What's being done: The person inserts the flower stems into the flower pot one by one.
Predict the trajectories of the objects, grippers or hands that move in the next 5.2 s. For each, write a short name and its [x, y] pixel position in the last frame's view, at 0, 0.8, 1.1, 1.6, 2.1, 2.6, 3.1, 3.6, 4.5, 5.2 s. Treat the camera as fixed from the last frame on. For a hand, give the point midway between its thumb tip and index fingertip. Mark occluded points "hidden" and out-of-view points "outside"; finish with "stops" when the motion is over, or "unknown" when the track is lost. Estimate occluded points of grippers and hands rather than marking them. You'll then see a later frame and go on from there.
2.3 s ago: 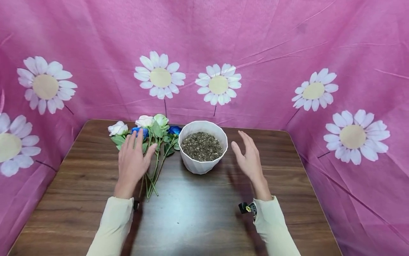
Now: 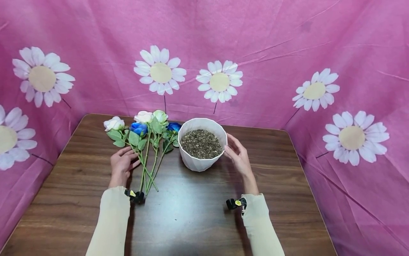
white rose: [114, 124] [97, 108] [96, 98] [103, 95] [105, 91] [110, 83] [107, 72] [121, 59] [177, 45] [189, 55]
left hand: [136, 151] [130, 139] [131, 132] [134, 128] [138, 121] [143, 113] [150, 103] [164, 101] [190, 101] [194, 108]

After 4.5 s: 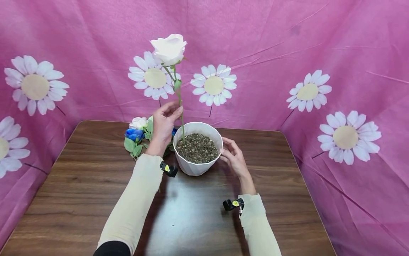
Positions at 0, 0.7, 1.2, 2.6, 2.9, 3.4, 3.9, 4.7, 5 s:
white rose: [169, 50] [182, 60] [180, 65] [188, 73] [181, 67] [184, 60] stops
left hand: [184, 105] [189, 112] [190, 116] [192, 119] [192, 117] [182, 116] [157, 119] [151, 147] [154, 149]

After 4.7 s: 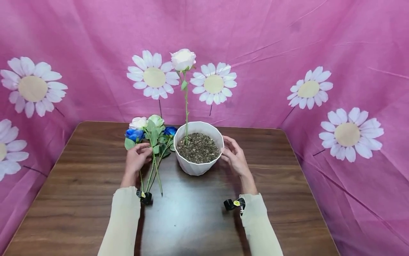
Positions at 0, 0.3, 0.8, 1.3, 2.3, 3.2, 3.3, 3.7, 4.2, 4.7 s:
pale pink rose: [138, 123] [138, 123] [138, 123] [138, 123] [114, 94] [104, 85] [108, 86] [113, 78] [126, 68] [155, 61]
left hand: [152, 147] [154, 149] [156, 152] [154, 148] [150, 123] [153, 112] [154, 111] [163, 109] [176, 108] [189, 106]

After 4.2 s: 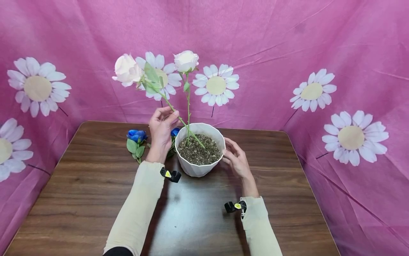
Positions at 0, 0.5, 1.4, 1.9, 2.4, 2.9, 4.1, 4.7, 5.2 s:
pale pink rose: [128, 70] [157, 63] [199, 70] [200, 72] [218, 80] [218, 82] [191, 65] stops
left hand: [177, 110] [191, 108] [209, 116] [210, 118] [216, 124] [212, 125] [187, 123] [161, 139] [164, 153]

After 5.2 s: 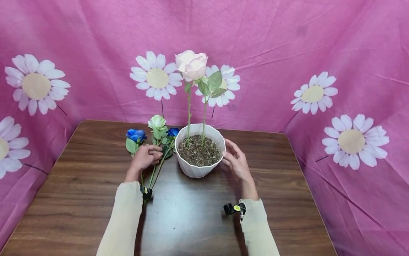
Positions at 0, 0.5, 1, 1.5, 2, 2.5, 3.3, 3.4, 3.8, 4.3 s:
blue rose: [173, 132] [173, 132] [171, 128] [156, 116] [150, 112] [141, 102] [136, 84] [138, 81] [143, 74] [156, 73]
left hand: [164, 154] [168, 158] [168, 155] [166, 146] [164, 140] [161, 132] [162, 115] [163, 113] [170, 109] [176, 109]

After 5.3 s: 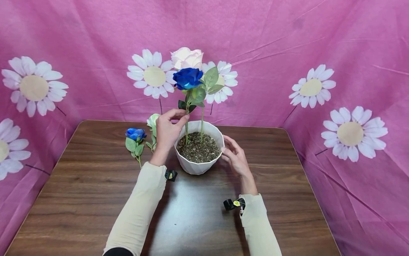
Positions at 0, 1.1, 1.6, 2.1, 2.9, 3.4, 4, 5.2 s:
blue rose: [188, 78] [192, 92] [193, 93] [193, 84] stops
blue rose: [135, 134] [135, 134] [135, 134] [135, 134] [135, 134] [135, 134] [135, 134] [126, 128]
left hand: [190, 114] [193, 123] [193, 124] [186, 124] [149, 131] [140, 148] [143, 164] [139, 156]

